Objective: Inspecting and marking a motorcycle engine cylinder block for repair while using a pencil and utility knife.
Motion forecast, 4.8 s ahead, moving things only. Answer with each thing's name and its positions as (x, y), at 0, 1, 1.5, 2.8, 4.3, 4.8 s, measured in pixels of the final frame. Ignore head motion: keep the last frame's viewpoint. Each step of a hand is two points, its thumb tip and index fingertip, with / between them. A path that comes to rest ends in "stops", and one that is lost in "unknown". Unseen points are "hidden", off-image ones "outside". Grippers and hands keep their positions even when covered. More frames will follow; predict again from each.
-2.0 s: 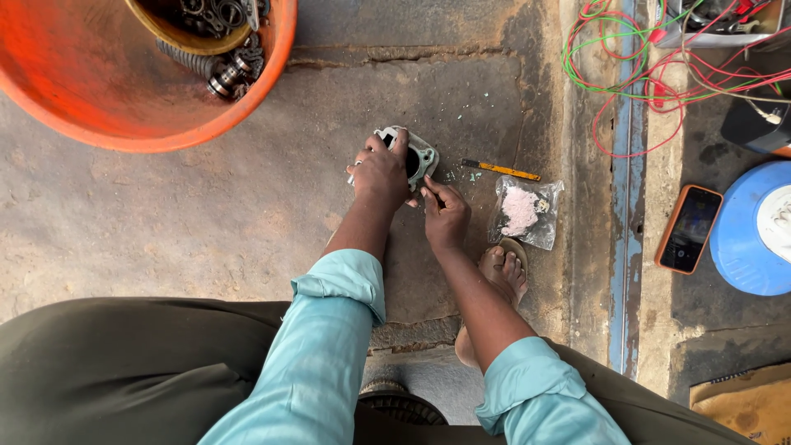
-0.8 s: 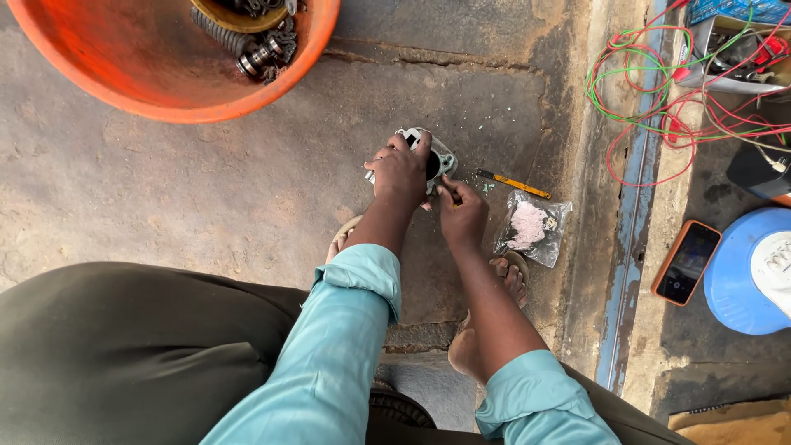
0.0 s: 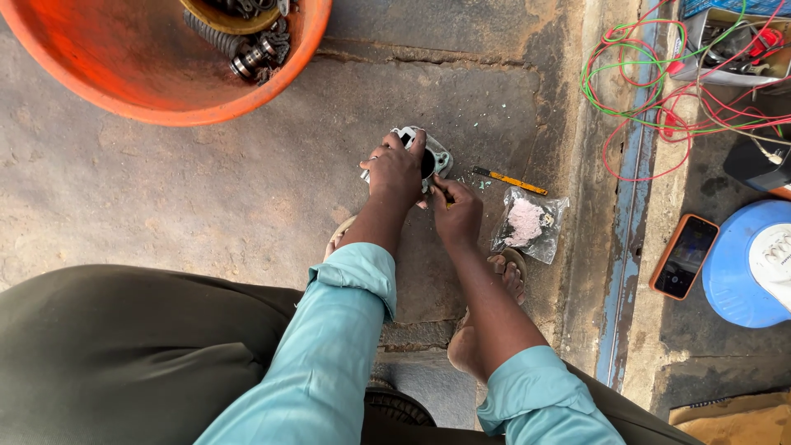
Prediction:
left hand: (426, 208)/(418, 129) (423, 205)/(418, 130) (427, 206)/(399, 123) (417, 186)/(401, 136) (421, 200)/(400, 137) (423, 200)/(401, 137)

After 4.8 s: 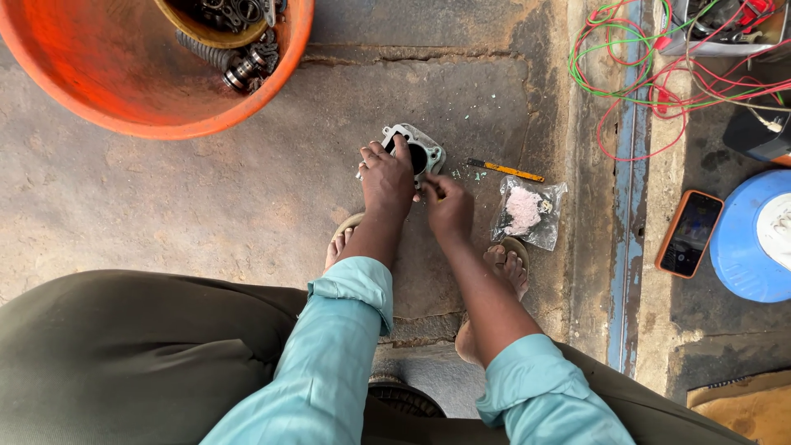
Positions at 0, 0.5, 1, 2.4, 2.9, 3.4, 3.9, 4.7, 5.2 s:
left hand: (418, 196)/(391, 136) (412, 183)/(391, 132) (412, 181)/(392, 131) (416, 198)/(394, 136) (414, 194)/(391, 140) (416, 197)/(395, 134) (418, 200)/(396, 138) stops

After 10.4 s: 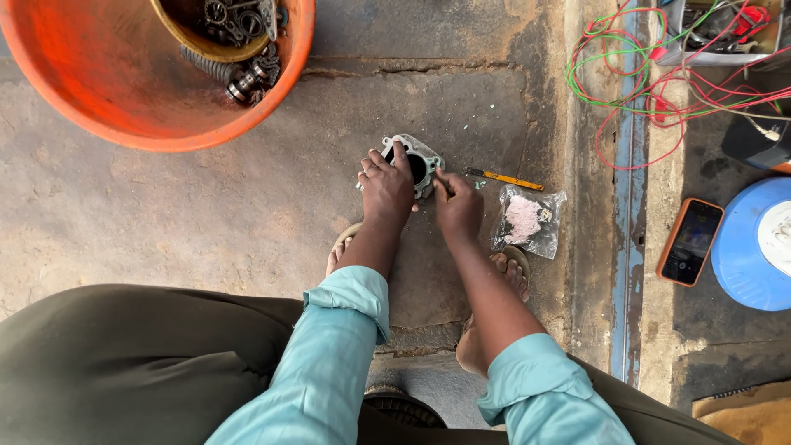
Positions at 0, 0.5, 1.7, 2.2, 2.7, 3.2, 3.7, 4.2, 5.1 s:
thin yellow and black scraping tool: (446, 188) (442, 197) (440, 194) (436, 199) (434, 196) (435, 195) (436, 197) (432, 200) (443, 184)
left hand: (414, 204)/(391, 140) (413, 201)/(390, 141) (408, 188)/(391, 138) (411, 198)/(390, 140) (413, 202)/(390, 140) (410, 200)/(390, 138) (411, 195)/(391, 138) (411, 193)/(389, 138) (412, 204)/(390, 139)
right hand: (437, 181)/(440, 173) (431, 191)/(434, 182) (431, 188)/(434, 179) (428, 192)/(430, 182) (426, 192)/(429, 183) (426, 187)/(429, 178) (427, 191)/(430, 181) (425, 194)/(426, 183) (435, 179)/(438, 169)

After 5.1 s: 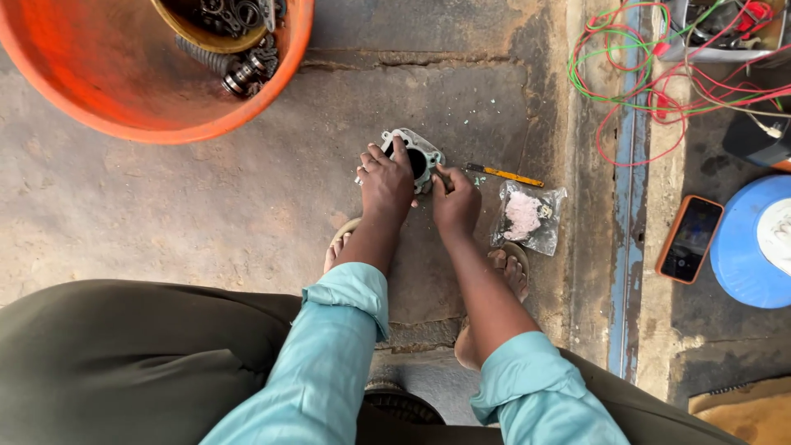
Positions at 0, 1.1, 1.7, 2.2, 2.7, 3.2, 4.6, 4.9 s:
left hand: (414, 202)/(392, 136) (413, 197)/(392, 133) (413, 195)/(390, 134) (414, 201)/(391, 135) (413, 202)/(391, 135) (415, 203)/(391, 136) (415, 193)/(392, 120) (413, 195)/(388, 120)
right hand: (436, 177)/(439, 167) (433, 177)/(437, 168) (428, 187)/(432, 185) (431, 185)/(435, 181) (434, 179)/(439, 178) (434, 181)/(438, 176) (434, 181)/(439, 177) (438, 171)/(443, 165)

